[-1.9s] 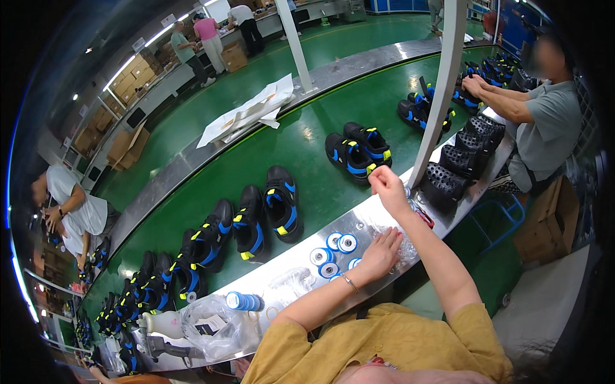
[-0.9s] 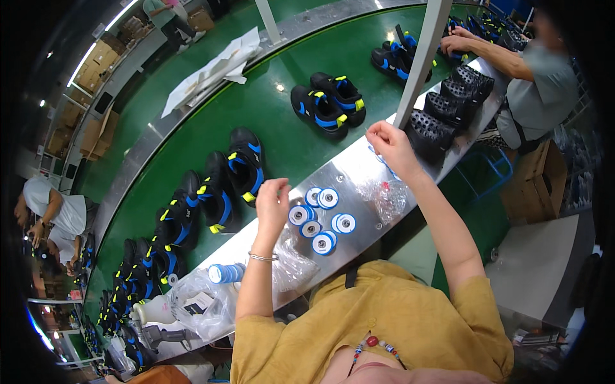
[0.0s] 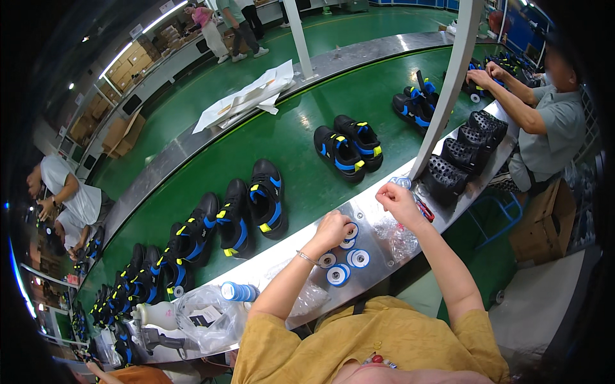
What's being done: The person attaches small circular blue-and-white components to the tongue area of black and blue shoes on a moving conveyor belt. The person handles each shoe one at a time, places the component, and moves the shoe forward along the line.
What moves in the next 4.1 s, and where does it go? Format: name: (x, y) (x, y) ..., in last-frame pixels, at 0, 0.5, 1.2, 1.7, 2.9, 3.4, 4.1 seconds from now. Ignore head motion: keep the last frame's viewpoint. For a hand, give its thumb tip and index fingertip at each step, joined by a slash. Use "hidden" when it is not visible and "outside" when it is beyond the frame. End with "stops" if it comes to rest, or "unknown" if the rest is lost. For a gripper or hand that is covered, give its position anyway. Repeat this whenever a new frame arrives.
round blue-and-white tag: (350, 230) (346, 200) (344, 194) (360, 194) (360, 210) hidden hidden
black and blue shoe: (338, 154) (338, 154) (338, 154) (338, 154) (338, 154) (338, 154) (326, 148)
left hand: (353, 226)/(348, 225) (349, 198)/(350, 195) (349, 192)/(341, 194) (356, 198)/(353, 201) (356, 198)/(352, 202) (336, 173)/(335, 175) (338, 175)/(337, 177)
right hand: (377, 196)/(380, 199) (367, 197)/(371, 199) (358, 191)/(362, 194) (369, 186)/(367, 188) (362, 202)/(364, 203) (368, 177)/(368, 178) (349, 173)/(350, 173)

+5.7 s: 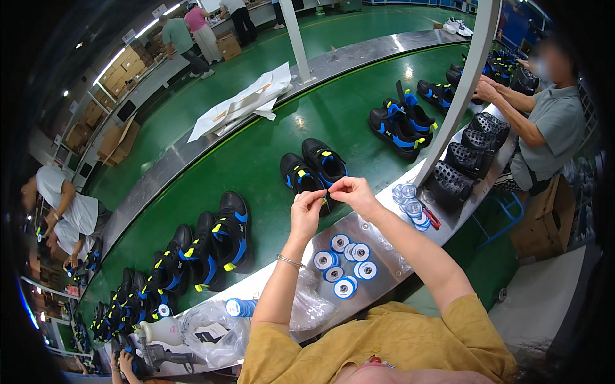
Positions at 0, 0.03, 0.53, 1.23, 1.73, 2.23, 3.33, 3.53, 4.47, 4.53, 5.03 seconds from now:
round blue-and-white tag: (340, 243) (340, 243) (340, 243) (340, 243) (340, 243) (340, 243) (340, 243) (340, 243) (367, 226) (365, 215) (372, 200)
black and blue shoe: (302, 179) (302, 179) (298, 176) (292, 179) (291, 181) (290, 188) (295, 190) stops
left hand: (321, 199)/(323, 190) (321, 199)/(323, 189) (325, 202)/(324, 188) (322, 205)/(319, 189) (321, 207)/(322, 199) (298, 209)/(292, 203) (402, 246)/(408, 234) (398, 242)/(402, 232) (369, 223)/(365, 222) (366, 210)/(364, 212) (372, 195)/(373, 195)
right hand: (331, 195)/(331, 191) (331, 194)/(331, 190) (327, 197)/(327, 191) (324, 204)/(327, 203) (326, 203)/(326, 202) (383, 223)/(388, 217) (376, 170)/(374, 175) (392, 179)/(388, 181) (390, 209)/(390, 212) (390, 207)/(389, 210) (384, 195)/(384, 200)

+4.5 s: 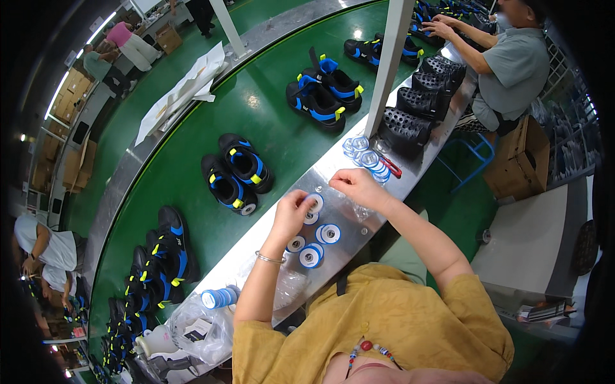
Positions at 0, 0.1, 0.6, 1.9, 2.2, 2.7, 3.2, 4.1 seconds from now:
round blue-and-white tag: (313, 203) (308, 192) (309, 176) hidden hidden hidden hidden (315, 142)
black and blue shoe: (315, 106) (315, 106) (315, 106) (315, 106) (308, 104) (307, 122) (304, 117) (302, 113)
left hand: (313, 201)/(309, 200) (306, 189)/(305, 191) (306, 172)/(308, 172) (325, 133)/(324, 131) (326, 119)/(326, 106) (298, 146)/(298, 139) (308, 138)/(308, 142) (300, 126)/(301, 129)
right hand: (332, 183)/(333, 186) (330, 181)/(331, 184) (319, 171)/(322, 175) (344, 148)/(344, 150) (355, 141)/(355, 143) (336, 140)/(335, 139) (322, 143)/(322, 142) (311, 125)/(309, 122)

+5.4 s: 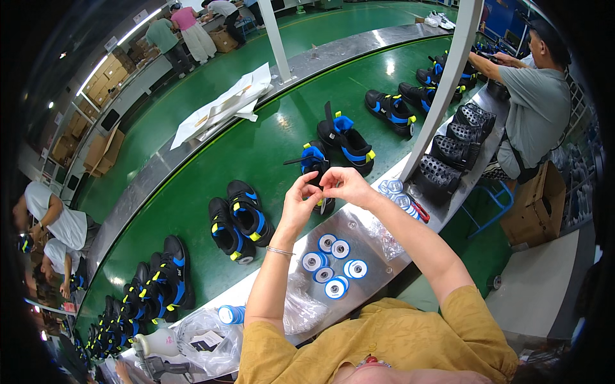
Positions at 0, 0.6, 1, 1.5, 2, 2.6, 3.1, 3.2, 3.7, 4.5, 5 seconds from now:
black and blue shoe: (316, 167) (315, 168) (315, 177) (310, 181) (301, 178) (300, 175) (310, 169) (311, 170) (314, 165) (315, 168) (308, 171)
left hand: (322, 193)/(317, 173) (319, 192)/(315, 178) (301, 170)/(291, 151) (302, 175)/(313, 161) (304, 185)/(311, 179) (304, 180)/(285, 167) (307, 180)/(291, 163) (304, 181)/(290, 165) (310, 182)/(295, 169) (309, 199)/(300, 170) (308, 202)/(289, 176)
right hand: (324, 194)/(323, 187) (324, 195)/(325, 188) (329, 173)/(329, 170) (322, 164)/(328, 164) (310, 165)/(317, 166) (304, 176)/(300, 167) (307, 177)/(300, 171) (312, 177)/(307, 174) (316, 190)/(310, 181) (323, 179)/(316, 172) (321, 191)/(309, 176)

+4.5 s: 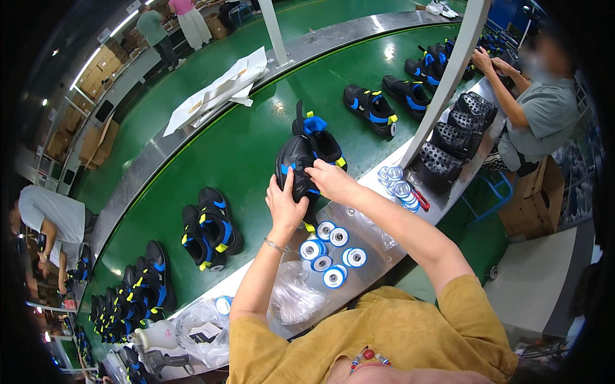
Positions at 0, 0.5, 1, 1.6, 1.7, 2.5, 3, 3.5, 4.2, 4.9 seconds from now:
black and blue shoe: (298, 176) (292, 180) (289, 178) (246, 188) stops
black and blue shoe: (324, 142) (324, 142) (324, 142) (307, 152) (306, 160) (301, 163) (311, 165) (311, 169) (306, 171) (304, 170)
left hand: (301, 199)/(290, 168) (299, 202)/(277, 174) (296, 203)/(287, 178) (253, 181)/(245, 171) (267, 172)/(262, 161) (290, 162)/(289, 157) (298, 165)/(296, 158) (299, 161)/(295, 162) (298, 181)/(295, 163) (294, 176)/(298, 169)
right hand: (315, 178)/(308, 170) (313, 191)/(300, 175) (307, 194)/(294, 178) (320, 177)/(319, 171) (317, 188)/(318, 178) (314, 157)/(306, 150) (310, 163)/(304, 157) (311, 175)/(309, 173) (305, 171)/(300, 163) (313, 151)/(310, 148)

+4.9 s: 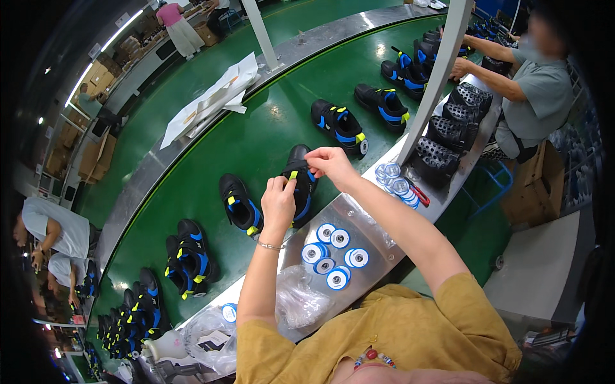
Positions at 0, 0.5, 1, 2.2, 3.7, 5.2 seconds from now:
round blue-and-white tag: (339, 238) (339, 238) (339, 238) (339, 238) (356, 211) (341, 183)
black and blue shoe: (299, 183) (283, 188) (275, 189) (267, 194) stops
left hand: (290, 189)/(293, 181) (263, 205)/(265, 196) (258, 205)/(259, 196) (391, 227)/(394, 205) (356, 204)/(353, 208) (346, 175)/(348, 175)
right hand: (308, 161)/(305, 158) (294, 198)/(293, 198) (282, 211)/(286, 210) (353, 173)/(351, 170) (374, 185)/(374, 189) (351, 177)/(354, 181)

